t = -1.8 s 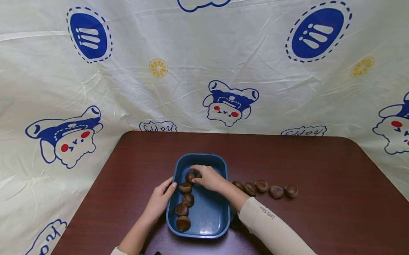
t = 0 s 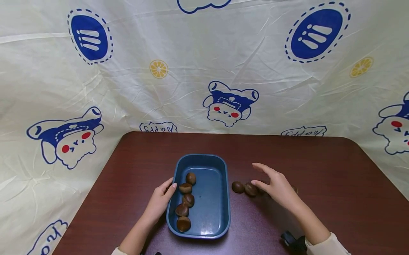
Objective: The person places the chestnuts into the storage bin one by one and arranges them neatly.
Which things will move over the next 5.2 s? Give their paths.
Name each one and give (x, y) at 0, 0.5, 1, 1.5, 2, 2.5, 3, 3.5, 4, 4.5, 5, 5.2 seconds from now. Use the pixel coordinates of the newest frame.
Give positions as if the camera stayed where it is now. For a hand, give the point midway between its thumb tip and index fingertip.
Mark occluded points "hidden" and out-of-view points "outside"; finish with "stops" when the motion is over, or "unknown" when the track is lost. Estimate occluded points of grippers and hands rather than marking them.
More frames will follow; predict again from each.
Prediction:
brown chestnut: (295, 190) (293, 190) (291, 191) (291, 187) (274, 176) (241, 173) (211, 189) (199, 207) (199, 214) stops
right hand: (258, 172) (284, 179) (292, 188) (291, 183) (274, 173) (243, 172) (213, 189) (203, 208) (204, 218) (201, 215) (199, 201) (201, 194)

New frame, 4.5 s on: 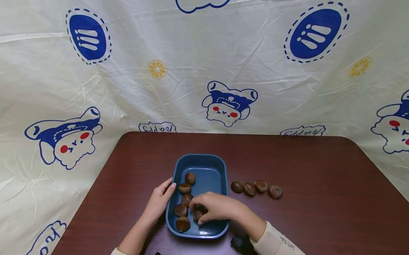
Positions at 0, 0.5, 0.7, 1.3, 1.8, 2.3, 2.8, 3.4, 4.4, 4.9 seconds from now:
brown chestnut: (275, 192) (275, 192) (275, 192) (275, 192) (275, 192) (275, 192) (275, 191) (274, 187) (236, 177) (210, 184)
right hand: (201, 215) (198, 201) (201, 194) (230, 180) (258, 176) (270, 182) (275, 188) (275, 184) (239, 177) (213, 184)

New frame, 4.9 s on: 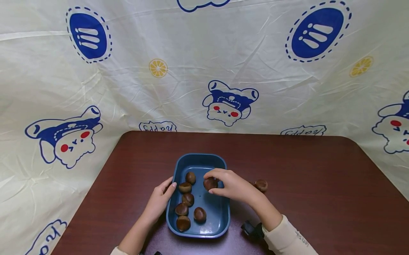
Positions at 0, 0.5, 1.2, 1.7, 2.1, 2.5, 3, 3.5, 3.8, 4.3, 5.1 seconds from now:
brown chestnut: (210, 183) (202, 195) (201, 200) stops
brown chestnut: (261, 186) (261, 186) (261, 186) (261, 186) (261, 186) (261, 186) (261, 185) (261, 185) (261, 186) (261, 180) (224, 173)
right hand: (214, 184) (205, 195) (205, 200) (202, 196) (201, 191) (217, 183) (247, 176) (264, 182) (264, 184) (264, 179) (229, 173)

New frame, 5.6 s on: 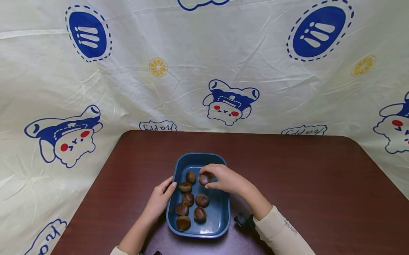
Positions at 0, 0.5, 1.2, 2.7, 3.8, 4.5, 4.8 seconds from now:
brown chestnut: (204, 179) (198, 186) (200, 186) stops
brown chestnut: (250, 188) (250, 188) (250, 188) hidden (251, 187) (248, 177) (240, 168)
right hand: (209, 179) (202, 185) (204, 185) (219, 171) (253, 184) (252, 177) (242, 169)

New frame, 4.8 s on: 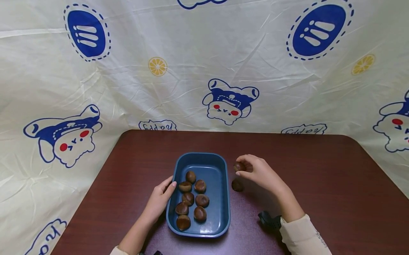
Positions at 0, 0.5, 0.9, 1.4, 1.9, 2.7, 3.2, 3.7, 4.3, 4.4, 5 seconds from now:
brown chestnut: (240, 167) (214, 165) (204, 168) (202, 175) (202, 178) stops
right hand: (242, 168) (218, 166) (208, 168) (205, 175) (205, 178) (205, 171) (219, 165) (236, 170) (242, 181) stops

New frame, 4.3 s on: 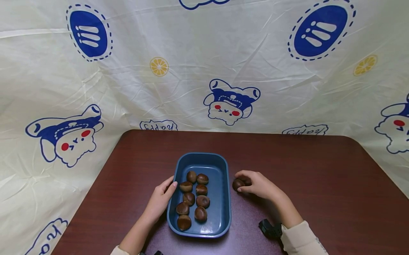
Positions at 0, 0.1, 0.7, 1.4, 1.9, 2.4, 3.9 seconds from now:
brown chestnut: (238, 185) (238, 185) (239, 183) (235, 167) (210, 164) (202, 168) (203, 171)
right hand: (243, 182) (243, 183) (244, 181) (239, 166) (214, 162) (206, 166) (207, 166)

